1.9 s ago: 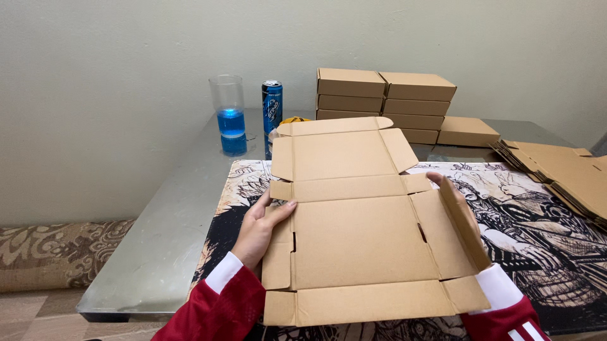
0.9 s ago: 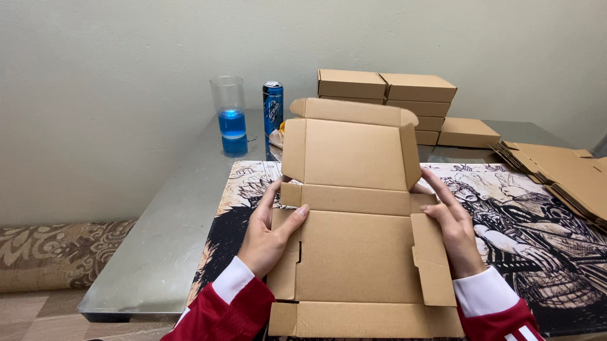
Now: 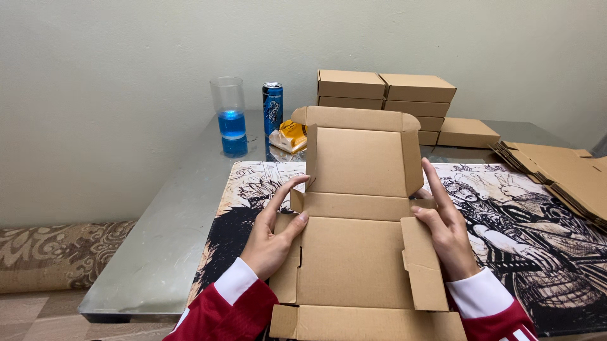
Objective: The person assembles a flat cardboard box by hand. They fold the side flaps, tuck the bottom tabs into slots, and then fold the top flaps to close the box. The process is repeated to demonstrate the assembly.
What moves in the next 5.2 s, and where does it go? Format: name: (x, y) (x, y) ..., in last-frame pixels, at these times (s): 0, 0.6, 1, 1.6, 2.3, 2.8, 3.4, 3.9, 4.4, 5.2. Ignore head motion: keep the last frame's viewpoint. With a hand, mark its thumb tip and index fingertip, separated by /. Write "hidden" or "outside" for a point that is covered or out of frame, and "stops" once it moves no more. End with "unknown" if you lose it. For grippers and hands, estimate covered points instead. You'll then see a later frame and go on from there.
brown folding cardboard box: (356, 227) (362, 241) (361, 266) (357, 268) (360, 270) (363, 268) (354, 231) (349, 229) (354, 236) (345, 225)
left hand: (306, 214)/(306, 174) (279, 187)/(294, 183) (283, 203)/(284, 205) (281, 216)/(286, 211) (290, 220)/(293, 196) (283, 216)/(286, 195) (269, 198)/(247, 177) (298, 210)/(299, 209) (313, 224)/(303, 234) (317, 225)/(317, 208)
right hand: (417, 212)/(425, 159) (448, 188)/(420, 177) (437, 188)/(403, 183) (407, 200)/(385, 183) (402, 200)/(389, 177) (405, 207)/(394, 183) (437, 187)/(421, 172) (356, 245)/(343, 221) (357, 243)/(344, 221) (352, 247)/(341, 222)

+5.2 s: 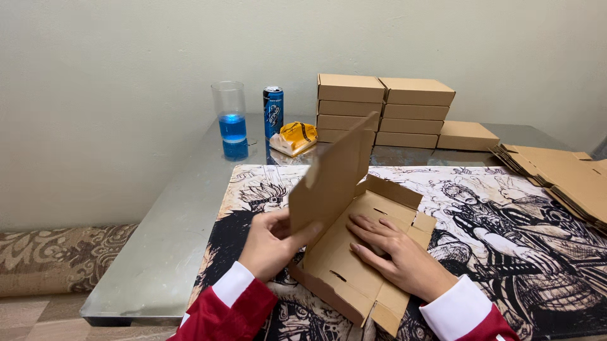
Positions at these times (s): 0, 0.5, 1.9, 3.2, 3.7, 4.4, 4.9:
brown folding cardboard box: (346, 227) (331, 218) (319, 160) (351, 164) (322, 171) (320, 167) (349, 163)
left hand: (319, 227)/(319, 210) (289, 206)/(289, 204) (299, 211)/(303, 220) (321, 219)/(312, 201) (316, 220)/(329, 233) (316, 221)/(329, 248) (314, 211)/(310, 198)
right hand: (354, 250)/(342, 225) (360, 243)/(348, 213) (385, 215)/(402, 175) (361, 228)/(362, 242) (340, 259)/(339, 238) (344, 258)/(347, 242) (350, 248)/(346, 242)

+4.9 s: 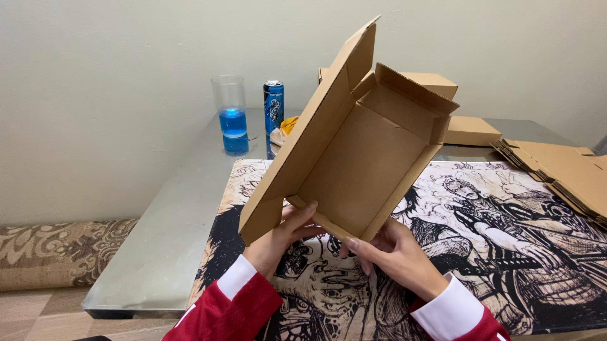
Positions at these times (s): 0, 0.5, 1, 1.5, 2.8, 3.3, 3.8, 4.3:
brown folding cardboard box: (349, 156) (336, 161) (361, 181) (360, 190) (355, 162) (342, 172) (412, 179) (421, 192)
left hand: (313, 205)/(310, 191) (288, 196)/(290, 195) (292, 193)/(295, 199) (272, 188)/(290, 182) (312, 232)/(309, 197) (345, 235)/(344, 220) (368, 261)/(359, 246) (361, 266)/(349, 260)
right hand: (349, 242)/(346, 236) (403, 201)/(391, 197) (421, 203)/(400, 192) (424, 205)/(388, 191) (377, 236)/(372, 195) (371, 223)/(375, 216) (365, 222)/(362, 212) (361, 230)/(355, 219)

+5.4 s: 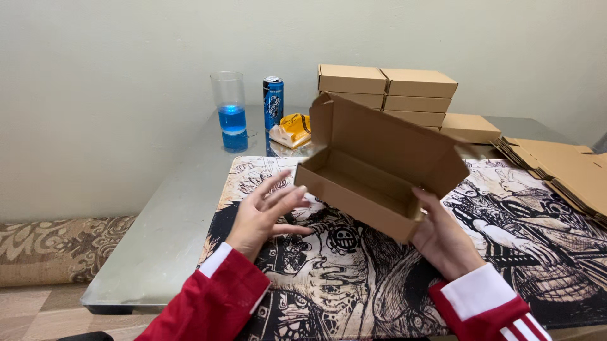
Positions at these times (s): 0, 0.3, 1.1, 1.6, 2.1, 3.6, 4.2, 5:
brown folding cardboard box: (377, 170) (376, 181) (351, 168) (351, 172) (357, 174) (351, 201) stops
left hand: (306, 196)/(290, 175) (310, 211)/(302, 175) (294, 182)/(301, 170) (275, 173)/(302, 181) (307, 196)/(301, 180) (303, 201)/(288, 160) (304, 203)/(292, 161) (307, 205)/(292, 161)
right hand: (416, 188)/(404, 187) (417, 192)/(404, 196) (424, 183)/(403, 167) (427, 195)/(395, 176) (414, 193)/(408, 180) (390, 209)/(402, 162) (398, 204)/(407, 166) (400, 204)/(412, 162)

